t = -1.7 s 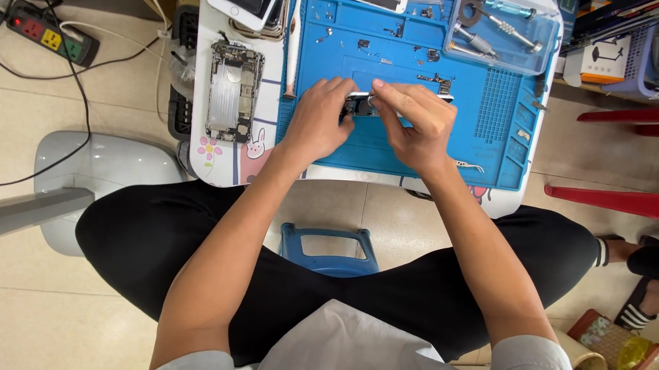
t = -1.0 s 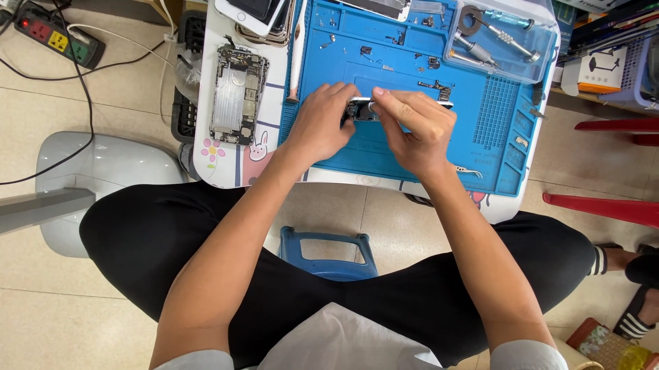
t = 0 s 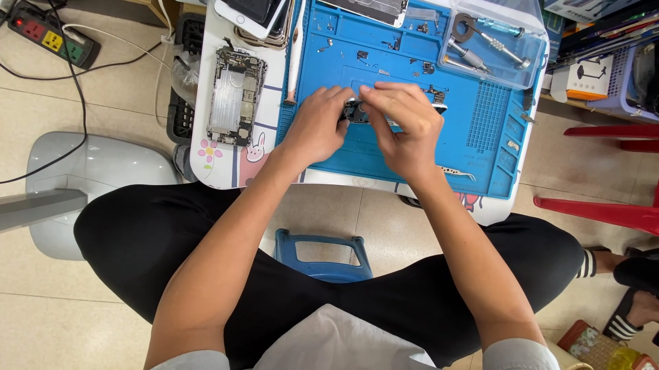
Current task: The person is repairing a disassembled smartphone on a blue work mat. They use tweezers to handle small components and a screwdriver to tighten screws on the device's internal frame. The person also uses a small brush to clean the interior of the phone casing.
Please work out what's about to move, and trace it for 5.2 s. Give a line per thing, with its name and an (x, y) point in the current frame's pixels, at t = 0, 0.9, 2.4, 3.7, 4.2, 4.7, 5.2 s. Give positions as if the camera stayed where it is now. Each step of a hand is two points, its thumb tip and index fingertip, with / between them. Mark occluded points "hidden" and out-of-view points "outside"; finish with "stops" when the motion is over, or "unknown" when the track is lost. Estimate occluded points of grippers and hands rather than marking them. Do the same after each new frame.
silver phone rear housing: (387, 111) (389, 113) (400, 107) (481, 143) (473, 139) (467, 139) (461, 130)
silver precision screwdriver: (364, 107) hidden (468, 135) (455, 203) (457, 198) (450, 195) (446, 191)
left hand: (347, 119)/(355, 93) (345, 122)/(353, 96) (353, 123)/(360, 108) (416, 166)/(422, 151) (415, 163)/(421, 145) (416, 164)/(419, 147) (412, 156)/(415, 139)
right hand: (366, 100)/(357, 90) (358, 98)/(358, 92) (463, 131)/(455, 121) (442, 170)/(439, 168) (447, 166)/(445, 167) (435, 166)/(443, 165) (430, 166)/(435, 160)

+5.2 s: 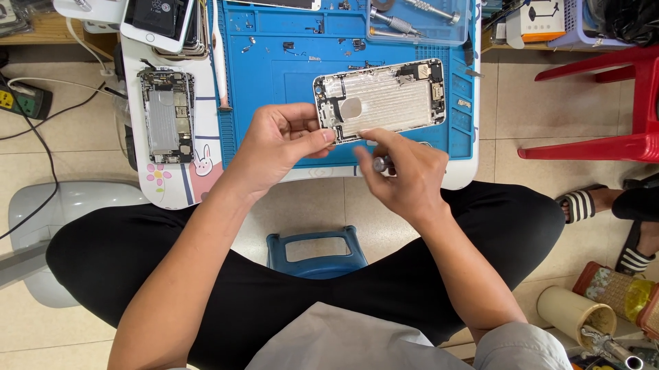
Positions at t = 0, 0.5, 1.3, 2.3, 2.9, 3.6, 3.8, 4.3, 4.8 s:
silver phone rear housing: (379, 101) (376, 102) (336, 90) (317, 123) (329, 137) (307, 117) (306, 120) (309, 118) (311, 113)
silver precision screwdriver: (382, 164) (369, 166) (386, 189) (430, 13) (420, 19) stops
left hand: (335, 137)/(339, 120) (339, 140)/(340, 123) (306, 126)/(309, 109) (283, 91)/(283, 76) (305, 112)/(300, 85) (271, 118)/(250, 86) (212, 183)/(190, 159) (353, 353)/(349, 355) (331, 354)/(338, 337)
right hand: (360, 143)/(360, 136) (351, 145)/(354, 141) (375, 187)/(369, 179) (423, 12)/(430, 2) (380, 75)/(379, 74) (343, 97)/(336, 92) (333, 88)/(326, 91) (340, 102)/(337, 92) outside/(378, 366)

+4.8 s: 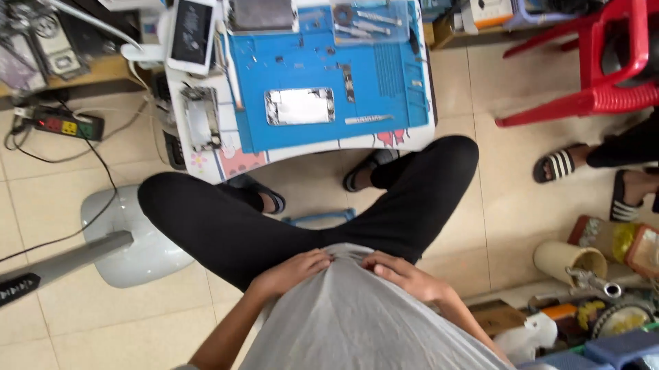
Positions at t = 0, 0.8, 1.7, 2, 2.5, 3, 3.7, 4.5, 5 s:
small dark handheld device: hidden hidden hidden hidden hidden (329, 190) (455, 305) (423, 317) hidden
left hand: (329, 263)/(337, 260) (344, 259)/(336, 265) (333, 251)/(332, 261) (317, 245)/(318, 259) (322, 233)/(324, 247) (324, 235)/(330, 240) (299, 199)/(293, 195) (179, 180)/(148, 173) (173, 183)/(143, 175)
right hand: (375, 268)/(362, 268) (389, 267)/(387, 279) (340, 156)/(345, 161) (329, 142)/(336, 149) (325, 158)/(335, 167) (331, 193)/(337, 198) (461, 363)/outside outside (408, 316)/(396, 322)

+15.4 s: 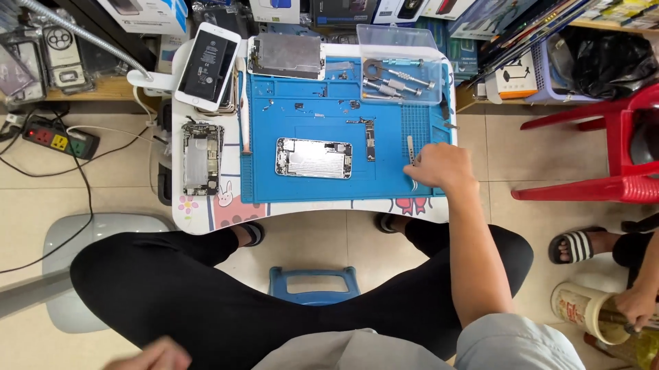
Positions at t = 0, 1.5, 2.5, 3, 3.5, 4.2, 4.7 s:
silver phone rear housing: (314, 158) (324, 166) stops
curved metal tweezers: (412, 161) (396, 161) stops
right hand: (411, 166)/(425, 176) (322, 198)/(350, 179) (356, 156)/(354, 148) (374, 146)/(371, 108) (374, 151)/(372, 116) (372, 151)/(375, 116) (388, 140)/(397, 131)

